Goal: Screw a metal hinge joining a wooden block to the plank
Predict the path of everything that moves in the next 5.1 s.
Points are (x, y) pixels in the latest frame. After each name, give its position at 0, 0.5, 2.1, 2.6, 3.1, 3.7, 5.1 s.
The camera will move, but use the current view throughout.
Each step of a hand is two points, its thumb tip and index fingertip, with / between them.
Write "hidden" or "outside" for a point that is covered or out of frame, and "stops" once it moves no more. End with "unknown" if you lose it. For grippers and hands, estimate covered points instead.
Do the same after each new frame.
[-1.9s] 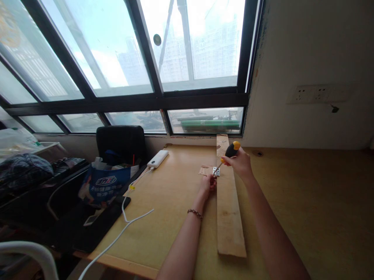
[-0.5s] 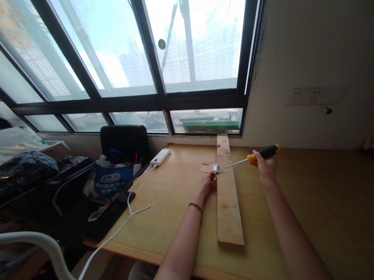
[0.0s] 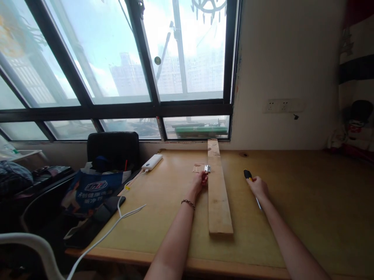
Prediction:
left hand: (206, 171)/(207, 175) (206, 172)/(207, 175) (205, 171)/(204, 175) (199, 170)/(197, 167) (206, 172)/(206, 169) stops
right hand: (248, 180)/(251, 183) (250, 181)/(255, 181) (205, 174)/(207, 163) stops

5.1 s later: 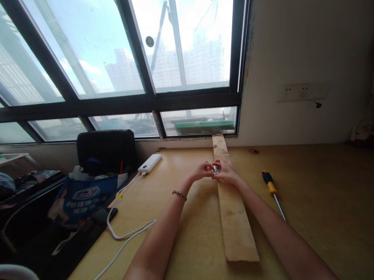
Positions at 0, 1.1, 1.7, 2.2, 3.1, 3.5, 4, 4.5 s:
left hand: (215, 175)/(214, 172) (214, 176)/(214, 172) (214, 177)/(214, 173) (214, 176)/(214, 174) (216, 175)/(214, 172) (213, 169)/(211, 168) (197, 162)/(195, 164) (203, 166)/(204, 168)

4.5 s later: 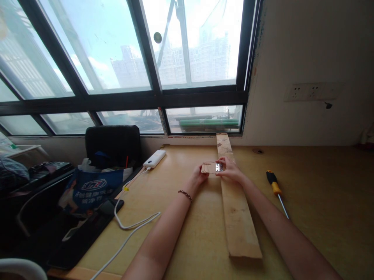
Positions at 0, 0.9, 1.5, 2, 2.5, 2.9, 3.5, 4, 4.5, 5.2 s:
left hand: (207, 163)/(208, 165) (214, 170)/(214, 166) (214, 176)/(215, 173) (218, 168)/(219, 169) (218, 169)/(218, 168) (218, 168)/(218, 167) (217, 168)/(217, 167) (209, 170)/(207, 172) (186, 175)/(188, 175) (183, 174)/(182, 168)

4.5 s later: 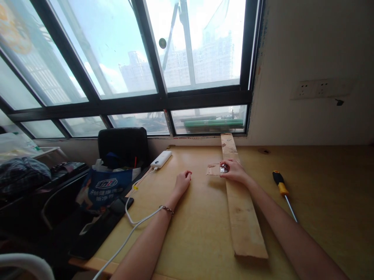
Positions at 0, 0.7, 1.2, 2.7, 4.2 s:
left hand: (191, 175)/(193, 175) (188, 174)/(188, 168) (186, 176)/(190, 168) (196, 178)/(192, 174) (185, 181)/(188, 176)

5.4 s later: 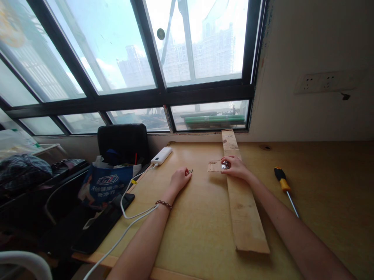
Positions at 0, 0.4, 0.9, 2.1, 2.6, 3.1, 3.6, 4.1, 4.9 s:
black and yellow screwdriver: (283, 184) (283, 184) (283, 184) (283, 184) (283, 184) (287, 186) (288, 183) (245, 186) (204, 140)
small wooden block: (214, 166) (214, 166) (214, 166) (181, 169) (186, 169) (183, 169) (180, 169) stops
left hand: (191, 174)/(188, 175) (191, 173)/(190, 173) (208, 172)/(211, 168) (173, 168)/(176, 168) (184, 168)/(182, 164) (192, 170)/(190, 164) (199, 173)/(199, 166) (240, 182)/(242, 180) (208, 133)/(203, 135)
right hand: (223, 172)/(222, 164) (223, 172)/(222, 163) (223, 172)/(222, 164) (221, 171)/(222, 159) (235, 156)/(235, 160) (281, 180)/(291, 179) (281, 180)/(283, 181) (246, 186)/(242, 186) (234, 163)/(229, 164)

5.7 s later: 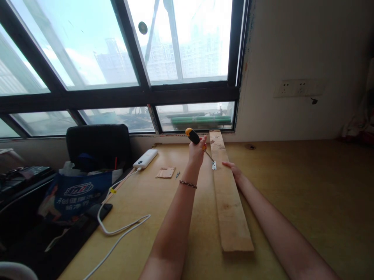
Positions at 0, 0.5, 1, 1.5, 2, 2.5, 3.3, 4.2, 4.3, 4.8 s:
left hand: (207, 136)/(202, 140) (212, 138)/(207, 140) (214, 142)/(207, 144) (212, 142)/(203, 134) (212, 140)/(200, 133) (207, 136)/(199, 132) (212, 143)/(202, 139) (209, 142)/(203, 138) (209, 143)/(201, 140) (206, 142)/(201, 138)

